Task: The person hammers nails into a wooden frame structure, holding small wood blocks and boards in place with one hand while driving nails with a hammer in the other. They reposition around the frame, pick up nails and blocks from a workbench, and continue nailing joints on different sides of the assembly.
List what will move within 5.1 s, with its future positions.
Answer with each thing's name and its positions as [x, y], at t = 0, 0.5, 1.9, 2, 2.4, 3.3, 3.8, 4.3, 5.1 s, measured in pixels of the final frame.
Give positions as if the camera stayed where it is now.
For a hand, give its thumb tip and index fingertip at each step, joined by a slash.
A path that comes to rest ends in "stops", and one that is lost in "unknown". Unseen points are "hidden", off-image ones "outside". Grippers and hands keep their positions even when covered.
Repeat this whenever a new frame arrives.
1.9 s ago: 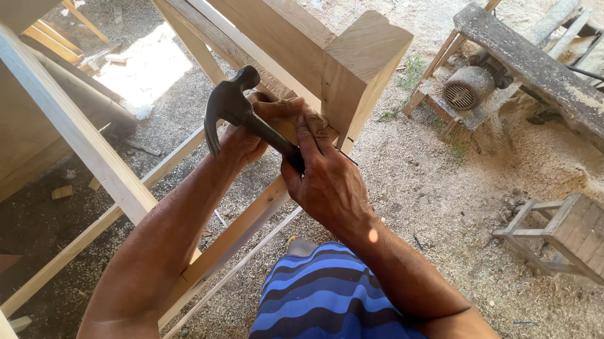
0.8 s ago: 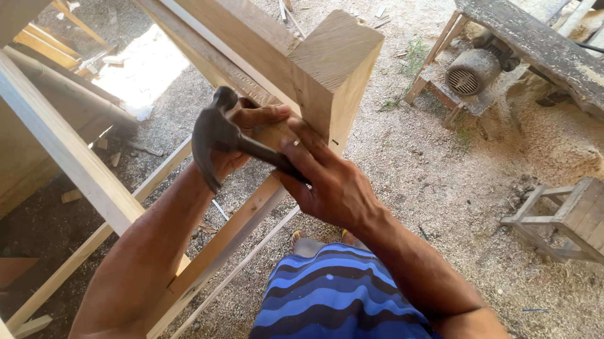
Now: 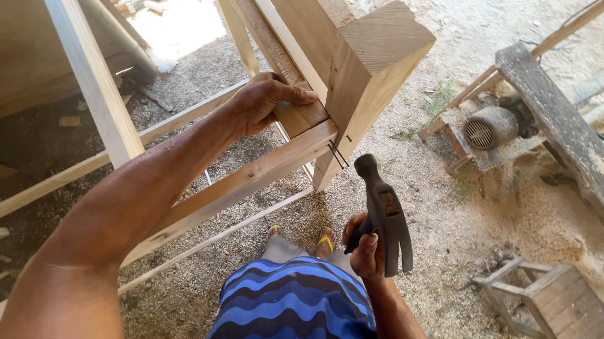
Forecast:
claw hammer with black handle: [380, 215] [366, 214] [361, 203] [378, 224] [374, 216] [406, 298] [345, 192] [383, 257] [387, 307]
left hand: [310, 95]/[300, 93] [312, 98]/[299, 92] [315, 100]/[310, 98] [313, 101]/[309, 98] [312, 102]/[307, 97] [312, 103]/[306, 101] [310, 104]/[308, 102] [311, 103]/[310, 103] [309, 103]/[305, 102]
right hand: [369, 239]/[355, 222] [358, 239]/[345, 228] [362, 241]/[337, 227] [373, 250]/[345, 238] [359, 227]/[336, 233] [381, 260]/[355, 255] [346, 220]/[325, 220] [370, 262]/[339, 238] [367, 286]/[339, 263]

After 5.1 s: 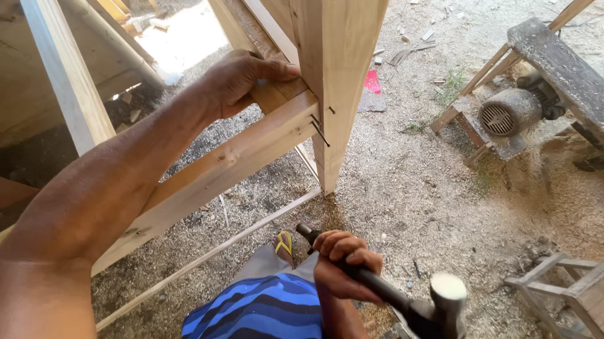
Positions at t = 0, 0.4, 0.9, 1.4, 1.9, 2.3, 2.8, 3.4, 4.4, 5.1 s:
claw hammer with black handle: [396, 298] [359, 246] [374, 241] [362, 196] [332, 172] [383, 179] [383, 149] [418, 191] [368, 170] [355, 138]
small square wood block: [277, 92] [279, 92] [293, 88] [294, 86] [294, 84] [286, 78] [278, 75] [270, 70] stops
left hand: [293, 74]/[291, 76] [293, 72]/[295, 70] [303, 69]/[302, 69] [305, 68]/[303, 70] [306, 64]/[306, 64] [302, 61]/[298, 57] [295, 54]/[290, 49] [293, 53]/[289, 47] [289, 48]/[287, 44] [287, 50]/[287, 49]
right hand: [372, 275]/[340, 250] [327, 234]/[313, 226] [351, 223]/[322, 212] [353, 212]/[323, 206] [335, 194]/[312, 197] [373, 201]/[353, 186] [384, 161]/[380, 159] [395, 160]/[392, 146] [394, 161]/[390, 132] [378, 136]/[383, 119]

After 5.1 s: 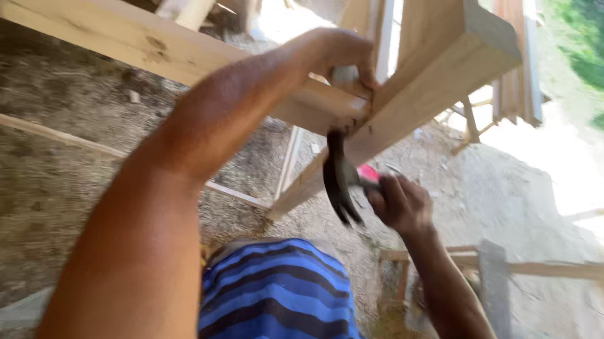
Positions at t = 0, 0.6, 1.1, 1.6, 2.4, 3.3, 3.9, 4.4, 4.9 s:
claw hammer with black handle: [354, 181] [363, 165] [372, 252] [363, 162] [358, 170] [371, 256] [356, 231] [354, 166] [351, 194]
right hand: [371, 193]/[383, 189] [375, 194]/[387, 190] [380, 198]/[387, 197] [375, 179]/[391, 180] [369, 201]/[391, 189] [366, 212]/[382, 194] [369, 202]/[385, 193] [362, 181]/[384, 178] [363, 198]/[381, 187]

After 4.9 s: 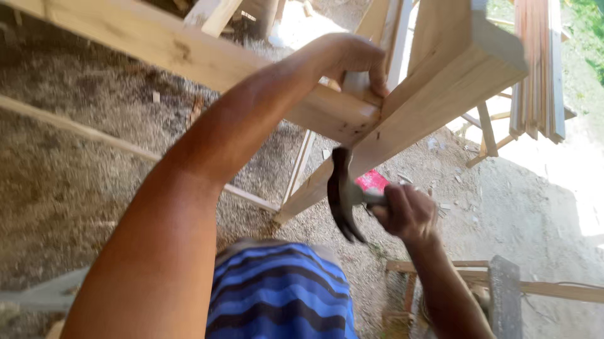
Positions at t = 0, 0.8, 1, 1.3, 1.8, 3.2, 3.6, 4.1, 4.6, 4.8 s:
claw hammer with black handle: [359, 196] [494, 248] [526, 208] [530, 165] [544, 43] outside outside outside outside outside
small square wood block: [360, 86] [459, 205] [465, 173] [475, 158] [485, 57] outside outside outside outside outside
left hand: [393, 90]/[386, 90] [465, 192]/[465, 178] [472, 164]/[466, 153] [480, 147]/[472, 138] [488, 50]/[483, 43] outside outside outside outside outside
right hand: [370, 200]/[389, 190] [480, 244]/[455, 241] [526, 223]/[488, 229] [513, 172]/[500, 183] [509, 59]/[509, 57] outside outside outside outside outside

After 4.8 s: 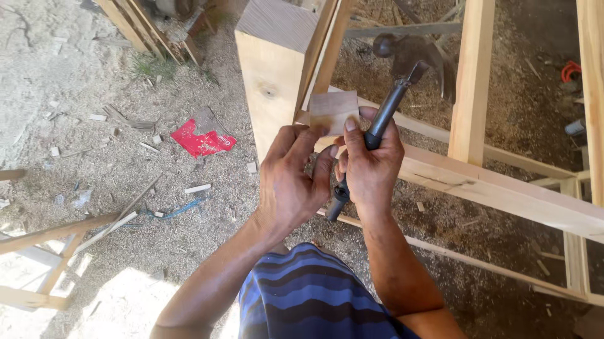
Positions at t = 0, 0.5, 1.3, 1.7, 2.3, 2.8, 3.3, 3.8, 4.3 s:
claw hammer with black handle: [394, 102] [398, 84] [405, 97] [398, 118] [389, 128] [378, 148] [364, 142] [360, 143] [355, 185]
small square wood block: [334, 113] [341, 106] [344, 112] [339, 123] [333, 133] [322, 139] [333, 138] [327, 139] [332, 135]
left hand: [327, 147]/[320, 129] [333, 161]/[344, 170] [261, 128]/[263, 138] [303, 67]/[310, 63] [346, 134]/[359, 133] [324, 137]/[328, 133] [323, 141]/[342, 144] [321, 147]/[343, 142] [321, 147]/[347, 136]
right hand: [352, 122]/[360, 112] [366, 106]/[366, 97] [367, 115]/[372, 108] [357, 129]/[367, 122] [343, 140]/[359, 134] [337, 152]/[355, 158] [323, 150]/[345, 154] [327, 154]/[336, 162] [326, 186]/[337, 176]

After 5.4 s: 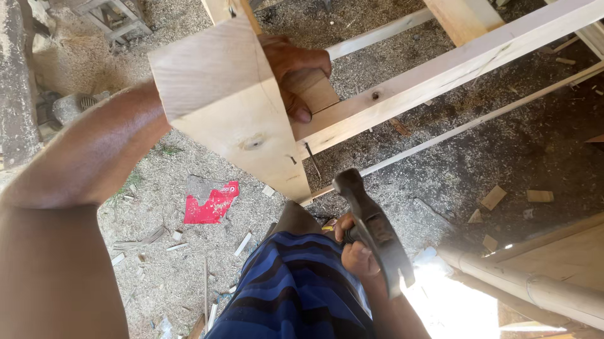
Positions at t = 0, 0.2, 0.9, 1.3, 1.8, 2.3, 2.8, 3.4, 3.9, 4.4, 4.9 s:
claw hammer with black handle: [371, 231] [351, 223] [391, 238] [379, 281] [348, 204] [373, 261] [383, 228] [405, 212] [396, 190] [351, 149] [367, 177]
small square wood block: [313, 91] [313, 90] [330, 91] [320, 89] [318, 86] [318, 88] [313, 32] [174, 66] [289, 173] [297, 156] [310, 157]
left hand: [299, 119]/[314, 80] [301, 119]/[315, 79] [300, 104]/[315, 69] [300, 107]/[319, 76] [300, 103]/[320, 75] [298, 99]/[320, 73] [291, 61]/[300, 26] [164, 59]/[131, 53] [285, 172]/[266, 167] [310, 154]/[278, 146] [316, 154]/[287, 145]
right hand: [363, 243]/[348, 222] [350, 231]/[346, 221] [377, 245]/[355, 223] [366, 248]/[354, 244] [333, 210]/[332, 205] [341, 213]/[335, 210] [382, 239]/[361, 213] [405, 224]/[386, 202] [410, 187]/[406, 158] [400, 173]/[413, 141] [401, 178]/[411, 136]

